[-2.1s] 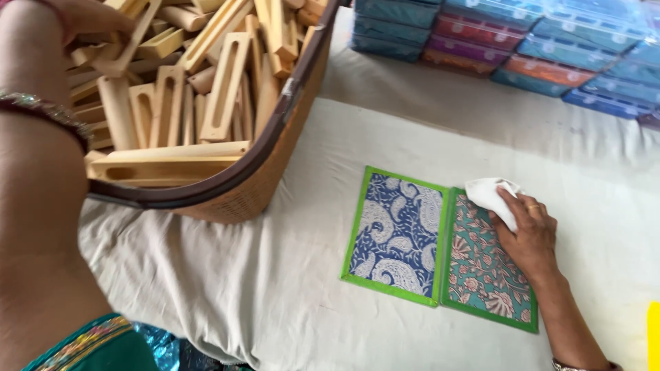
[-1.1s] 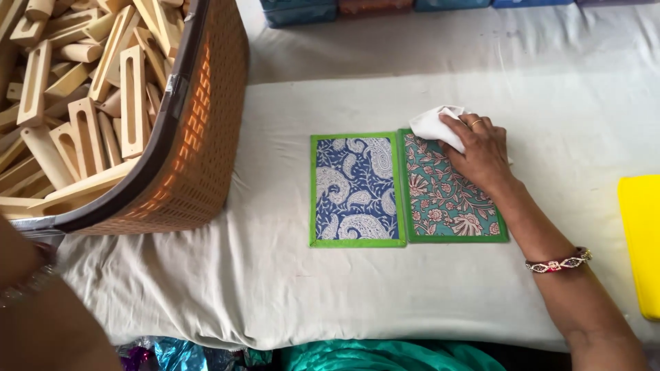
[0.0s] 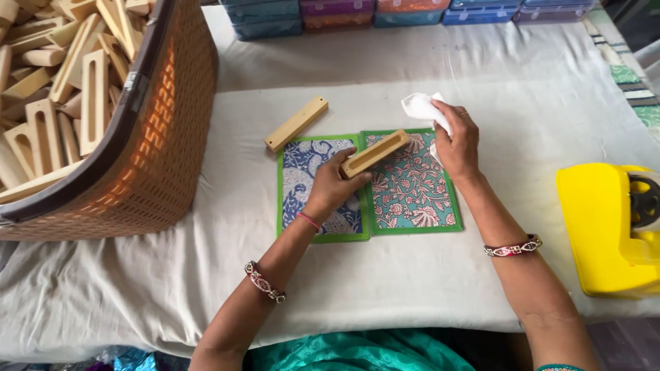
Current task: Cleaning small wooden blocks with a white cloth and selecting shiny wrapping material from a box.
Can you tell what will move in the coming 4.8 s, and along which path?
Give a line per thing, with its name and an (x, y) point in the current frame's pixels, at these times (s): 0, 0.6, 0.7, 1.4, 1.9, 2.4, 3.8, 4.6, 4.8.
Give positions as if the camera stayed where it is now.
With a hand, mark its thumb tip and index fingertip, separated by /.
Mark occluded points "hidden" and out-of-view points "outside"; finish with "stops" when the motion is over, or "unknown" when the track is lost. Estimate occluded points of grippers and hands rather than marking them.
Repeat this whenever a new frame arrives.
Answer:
white cloth: (427, 111) (387, 143) (365, 163) (359, 175) (364, 174) (389, 144) (388, 129) (384, 130) (347, 154)
left hand: (365, 171)/(353, 148) (359, 181)/(356, 152) (354, 182)/(352, 146) (351, 188)/(346, 133) (355, 187)/(345, 134) (359, 181)/(332, 131) (360, 169)/(356, 163) (354, 171)/(347, 148) (352, 177)/(345, 154)
right hand: (437, 122)/(434, 101) (405, 156)/(388, 145) (379, 176)/(366, 163) (374, 179)/(357, 168) (379, 178)/(362, 166) (409, 150)/(391, 136) (408, 146)/(393, 124) (402, 154)/(385, 130) (371, 179)/(346, 155)

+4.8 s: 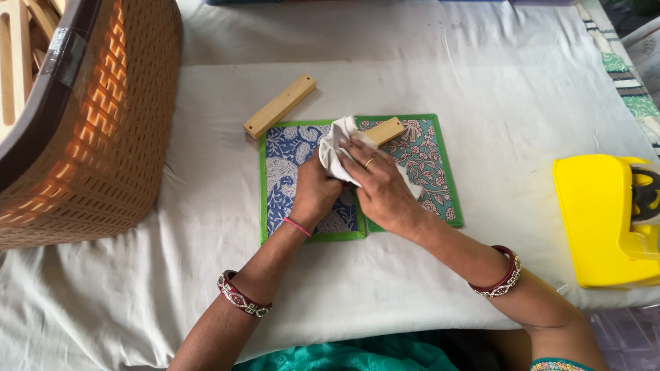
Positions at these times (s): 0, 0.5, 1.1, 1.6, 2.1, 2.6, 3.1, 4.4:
white cloth: (341, 148) (373, 128) (384, 123) (380, 128) (405, 133) (365, 159) (366, 164) (399, 133)
left hand: (345, 174)/(337, 148) (351, 171)/(341, 153) (351, 162)/(349, 153) (352, 163)/(348, 166) (352, 168)/(344, 143) (350, 174)/(347, 146) (350, 175)/(349, 149) (355, 173)/(349, 139)
right hand: (367, 176)/(340, 150) (392, 156)/(376, 131) (402, 147)/(390, 119) (402, 141)/(383, 123) (421, 139)/(399, 132) (380, 159)/(361, 158) (383, 165)/(365, 155) (410, 139)/(394, 126)

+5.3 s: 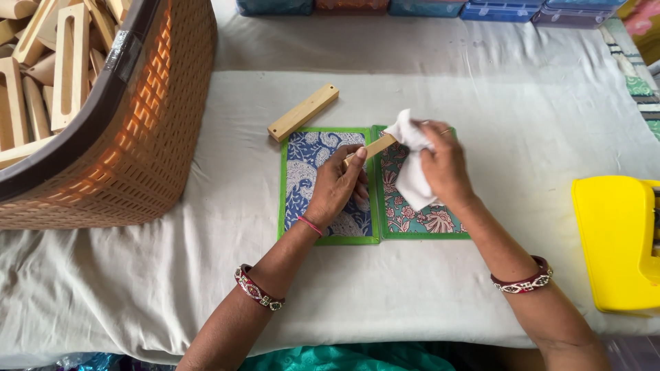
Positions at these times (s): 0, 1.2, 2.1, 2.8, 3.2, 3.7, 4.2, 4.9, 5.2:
white cloth: (412, 160) (370, 164) (401, 163) (395, 172) (381, 177) (391, 185) (385, 195) (397, 202) (374, 198)
slotted wooden block: (374, 147) (377, 153) (373, 161) (379, 169) (371, 172) (379, 175) (389, 165) (376, 164) (389, 166)
left hand: (362, 151)/(359, 147) (339, 146)/(359, 172) (356, 166)/(363, 160) (366, 169)/(375, 165) (370, 190)/(354, 140) (380, 191)/(354, 134) (371, 188)/(372, 145) (378, 177)/(351, 132) (377, 187)/(348, 126)
right hand: (427, 147)/(417, 120) (377, 189)/(354, 171) (410, 161)/(398, 138) (402, 169)/(390, 149) (392, 184)/(370, 161) (391, 180)/(385, 158) (383, 189)/(376, 169) (398, 179)/(385, 160) (386, 190)/(368, 166)

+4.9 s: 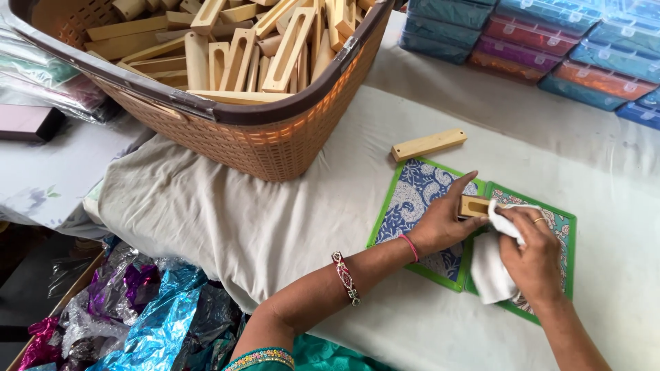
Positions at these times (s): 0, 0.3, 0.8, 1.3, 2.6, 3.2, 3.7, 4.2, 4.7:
white cloth: (496, 253) (481, 237) (504, 248) (482, 254) (486, 236) (466, 236) (485, 222) (518, 238) (479, 223)
slotted wooden block: (489, 209) (503, 215) (491, 203) (460, 194) (461, 221) (454, 206) (456, 236) (503, 218) (471, 224)
left hand: (487, 222)/(474, 171) (482, 230)/(475, 165) (483, 213)/(472, 166) (456, 174)/(469, 187) (472, 198)/(481, 205) (461, 183)/(464, 173) (469, 185)/(489, 202) (473, 195)/(497, 210) (460, 191)/(482, 211)
right hand: (505, 231)/(499, 209) (495, 235)/(488, 207) (516, 226)/(519, 208) (496, 224)/(505, 217) (501, 240)/(487, 219) (469, 254)/(460, 240) (476, 229)/(487, 207) (549, 211)/(559, 203) (467, 240)/(474, 215)

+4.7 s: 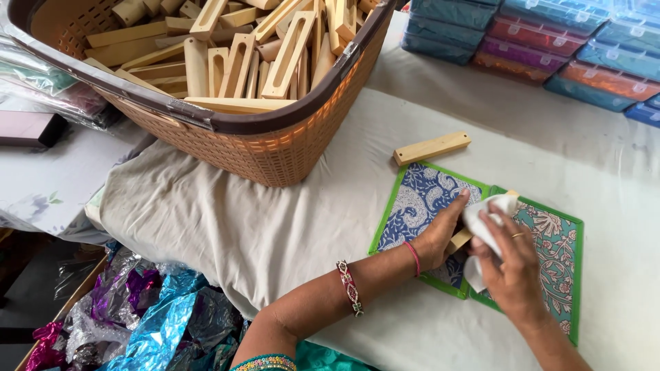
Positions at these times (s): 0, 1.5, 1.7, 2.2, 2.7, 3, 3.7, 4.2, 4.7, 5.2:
white cloth: (486, 225) (487, 219) (470, 239) (540, 231) (507, 221) (515, 243) (504, 235) (506, 231) (529, 239) (494, 217)
slotted wooden block: (477, 225) (475, 200) (474, 196) (501, 217) (506, 220) (506, 220) (491, 222) stops
left hand: (466, 191)/(489, 211) (464, 184)/(480, 204) (452, 176)/(481, 202) (479, 235)/(487, 174) (477, 239)/(504, 180) (476, 236)/(504, 182) (473, 237)/(491, 177) (474, 237)/(497, 180) (473, 235)/(490, 174) (471, 234)/(479, 168)
right hand: (473, 242)/(481, 216) (481, 239)/(483, 211) (456, 268)/(444, 248) (553, 224)/(543, 212) (487, 239)/(485, 229) (524, 228)/(524, 218) (508, 233)/(500, 227) (506, 234)/(499, 223) (549, 223)/(543, 214) (493, 238)/(486, 219)

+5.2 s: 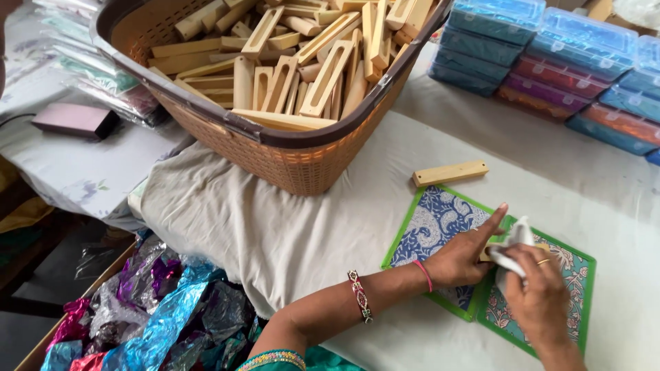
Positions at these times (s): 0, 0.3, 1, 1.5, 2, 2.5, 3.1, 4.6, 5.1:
white cloth: (514, 250) (529, 263) (539, 264) (522, 254) (562, 279) (584, 271) (551, 273) (529, 281) (520, 285)
slotted wooden block: (513, 253) (509, 255) (510, 255) (509, 256) (516, 255) (521, 255) (519, 253) (492, 260) (485, 247)
left hand: (489, 265)/(502, 201) (489, 270)/(513, 211) (502, 271)/(500, 211) (493, 270)/(511, 208) (491, 256)/(497, 241) (496, 261)/(497, 225) (498, 263)/(504, 212) (508, 249)/(514, 242) (496, 234)/(504, 226)
right hand: (511, 271)/(506, 252) (541, 267)/(535, 255) (548, 260)/(548, 246) (518, 264)/(515, 247) (585, 263)/(590, 248) (592, 235)/(598, 218) (552, 268)/(555, 244) (532, 270)/(532, 249) (480, 294)/(478, 277)

